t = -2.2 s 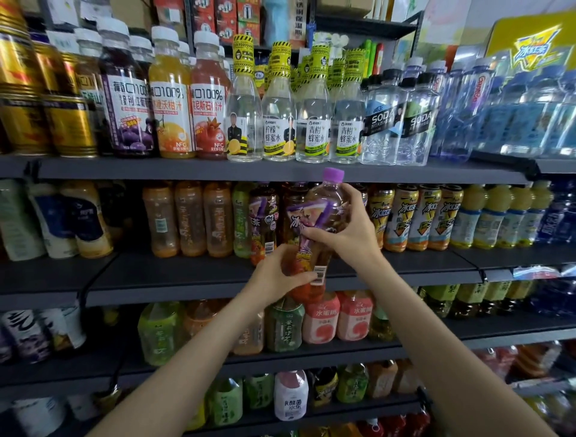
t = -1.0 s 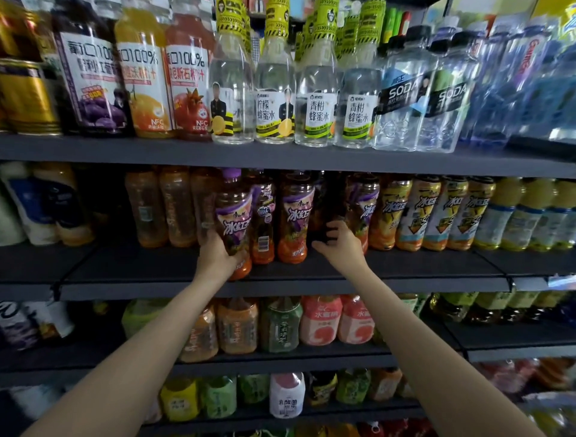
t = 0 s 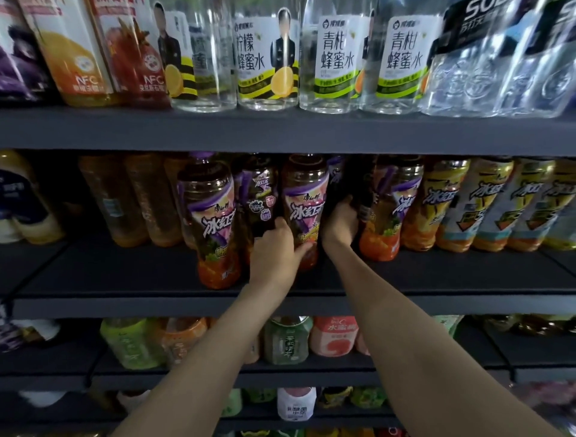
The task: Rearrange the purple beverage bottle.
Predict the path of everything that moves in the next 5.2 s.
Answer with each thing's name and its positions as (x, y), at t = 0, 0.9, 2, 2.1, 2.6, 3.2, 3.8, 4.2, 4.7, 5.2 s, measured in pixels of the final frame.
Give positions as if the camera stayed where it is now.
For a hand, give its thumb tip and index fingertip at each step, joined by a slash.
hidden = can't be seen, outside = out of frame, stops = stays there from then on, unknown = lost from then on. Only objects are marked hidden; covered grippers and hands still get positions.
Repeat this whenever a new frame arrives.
purple-capped iced tea bottle: (340, 194) (356, 216) (335, 269) (326, 274) (332, 302) (327, 272) (334, 266) (370, 245) (351, 222) (344, 201)
left hand: (309, 235)/(283, 223) (299, 265)/(286, 223) (305, 329)/(285, 261) (298, 327)/(288, 268) (318, 344)/(311, 311) (318, 325)/(286, 276) (330, 307)/(298, 259) (261, 252)/(246, 216) (237, 240)/(200, 219) (236, 242)/(198, 230)
right hand: (337, 209)/(346, 201) (329, 235)/(364, 221) (337, 253)/(356, 249) (331, 254)/(351, 238) (324, 253)/(383, 226) (298, 260)/(373, 204) (303, 262)/(372, 210) (337, 256)/(400, 207) (335, 237)/(381, 201) (341, 229)/(349, 220)

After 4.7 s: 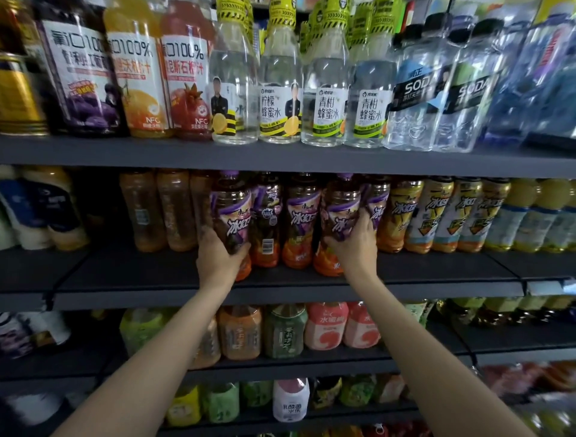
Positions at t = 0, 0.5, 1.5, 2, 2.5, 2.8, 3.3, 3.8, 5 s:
purple-capped iced tea bottle: (232, 225) (232, 223) (215, 226) (248, 231) (269, 232) (321, 234) (340, 225) (338, 218) (332, 218)
purple-capped iced tea bottle: (338, 224) (331, 212) (325, 203) (325, 203) hidden hidden hidden hidden hidden
purple-capped iced tea bottle: (265, 221) (265, 221) (266, 218) (347, 231) (334, 214) (341, 208) hidden hidden hidden
purple-capped iced tea bottle: (300, 222) (300, 222) (300, 222) (300, 222) (300, 222) (300, 222) (307, 217) (304, 219) (266, 250)
left hand: (250, 241)/(218, 225) (248, 243)/(217, 234) (232, 249)/(205, 225) (262, 255)/(244, 226) (283, 261)/(264, 234) (331, 262)/(311, 238) (314, 251)/(295, 225) (310, 240)/(290, 224) (256, 281)/(260, 278)
right hand: (327, 237)/(360, 210) (330, 234)/(335, 228) (252, 241)/(280, 220) (328, 259)/(356, 238) (334, 235)/(343, 227) (346, 228)/(341, 230) (332, 244)/(351, 231) (330, 234)/(348, 227) (267, 227)/(274, 227)

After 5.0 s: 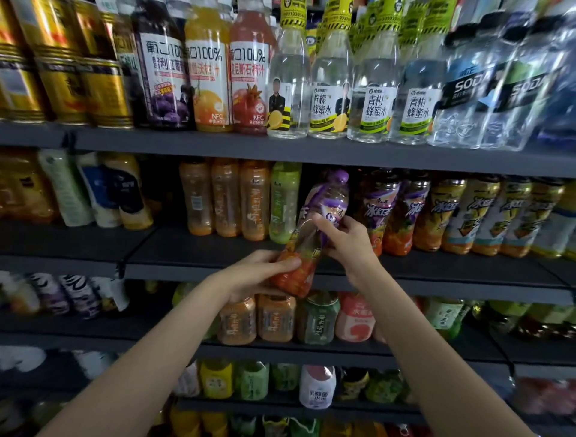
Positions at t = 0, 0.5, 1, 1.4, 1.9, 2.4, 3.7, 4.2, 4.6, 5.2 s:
purple-capped iced tea bottle: (313, 234) (333, 242) (311, 245) (318, 243) (307, 239) (264, 216) (267, 205) stops
purple-capped iced tea bottle: hidden (320, 198) (320, 198) (320, 198) (320, 198) (320, 198) (327, 218) (332, 252) (333, 240) (317, 234)
left hand: (302, 262)/(302, 262) (303, 258)/(292, 240) (313, 269)/(308, 212) (309, 276)/(303, 248) (310, 276)/(291, 227) (282, 244)/(261, 219) (298, 257)/(288, 235) (310, 275)/(299, 236) (312, 275)/(307, 256) (298, 273)/(282, 231)
right hand: (313, 215)/(318, 216) (339, 220)/(350, 232) (338, 215)/(338, 230) (311, 255)/(334, 224) (295, 237)/(324, 200) (308, 241)/(328, 215) (314, 245)/(341, 229) (339, 233)/(337, 239) (343, 229)/(347, 219) (318, 241)/(330, 222)

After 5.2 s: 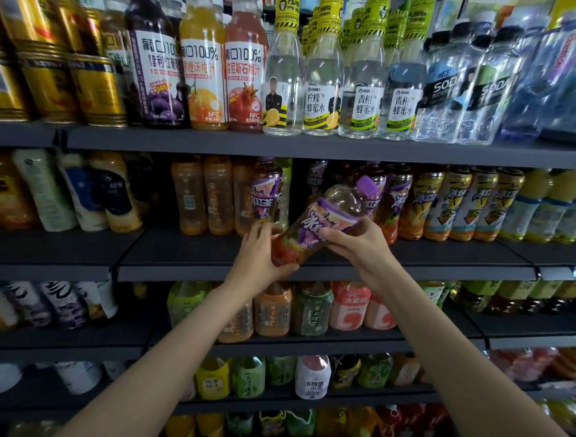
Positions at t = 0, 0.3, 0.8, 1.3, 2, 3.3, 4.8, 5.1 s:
purple-capped iced tea bottle: (322, 223) (303, 226) (226, 211) (235, 205) stops
purple-capped iced tea bottle: (316, 183) (316, 183) (316, 183) (315, 188) (318, 199) (319, 227) (327, 230) (272, 223)
left hand: (299, 264)/(281, 225) (306, 263)/(290, 224) (244, 241)/(223, 219) (249, 224)/(218, 207) (249, 225)/(218, 205) (306, 266)/(295, 212) (315, 263)/(298, 226) (290, 254)/(273, 219)
right hand: (319, 232)/(327, 214) (299, 236)/(306, 205) (306, 229)/(309, 220) (305, 207)/(328, 197) (305, 218)/(328, 209) (329, 200)/(340, 209) (322, 233)/(342, 196) (273, 229)/(289, 170)

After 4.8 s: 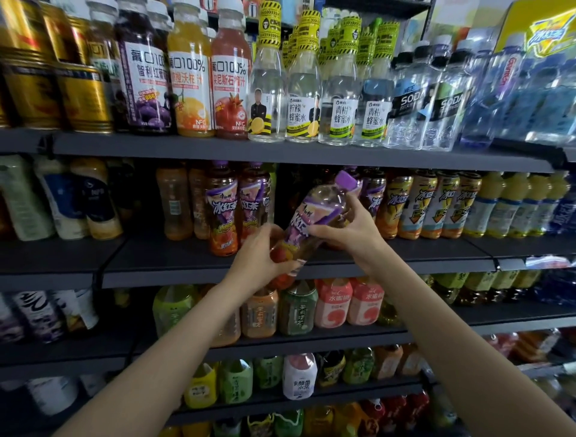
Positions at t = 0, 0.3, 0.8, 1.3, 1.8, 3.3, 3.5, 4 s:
purple-capped iced tea bottle: (311, 229) (261, 224) (187, 216) (185, 211) stops
purple-capped iced tea bottle: hidden hidden hidden hidden (299, 181) (315, 226) (316, 218) (328, 215)
left hand: (301, 260)/(284, 226) (277, 253)/(260, 220) (206, 234)/(177, 226) (257, 228)/(235, 204) (263, 236)/(237, 212) (302, 260)/(286, 238) (291, 252)/(287, 242) (303, 245)/(306, 237)
right hand: (307, 231)/(324, 198) (262, 228)/(275, 174) (272, 231)/(284, 215) (285, 217)/(300, 209) (287, 201)/(300, 195) (302, 220)/(343, 181) (307, 214)/(344, 169) (328, 209)/(359, 178)

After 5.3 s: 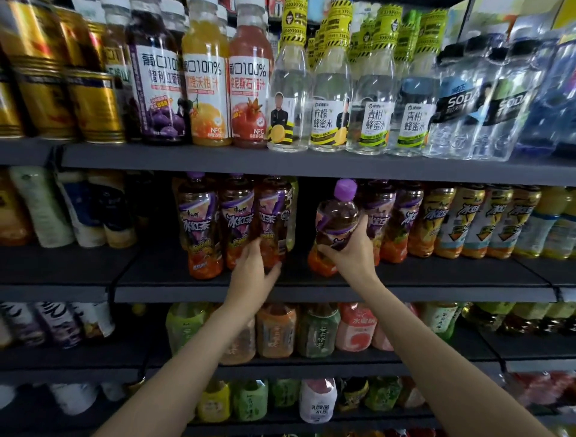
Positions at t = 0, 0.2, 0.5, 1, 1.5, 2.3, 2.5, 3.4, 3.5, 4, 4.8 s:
purple-capped iced tea bottle: (273, 222) (272, 220) (277, 219) (274, 220) (304, 222) (325, 210) (329, 211) (329, 211) hidden hidden hidden
purple-capped iced tea bottle: (238, 222) (238, 222) (238, 222) (238, 222) (238, 222) (238, 222) (238, 222) (296, 224) (323, 223) (334, 218) hidden
purple-capped iced tea bottle: (200, 225) (200, 225) (200, 225) (200, 225) (200, 225) (200, 225) (200, 225) (221, 225) (237, 225) (275, 224) (328, 224)
purple-capped iced tea bottle: (334, 228) (324, 225) (323, 221) (323, 205) (326, 203) hidden hidden hidden hidden hidden hidden
left hand: (281, 258)/(262, 232) (284, 242)/(262, 225) (281, 243)/(264, 234) (280, 241)/(261, 234) (309, 246)/(290, 230) (329, 230)/(312, 218) (325, 239)/(312, 218) (236, 243)/(215, 233) (250, 243)/(231, 231) (285, 242)/(264, 230) (338, 251)/(311, 231)
right hand: (319, 247)/(346, 215) (311, 233)/(336, 210) (309, 253)/(329, 239) (313, 227)/(325, 224) (343, 239)/(354, 222) (363, 250)/(372, 241) (365, 248)/(376, 240) (286, 248)/(309, 230) (309, 244)/(332, 229) (327, 234)/(348, 221) (365, 243)/(389, 227)

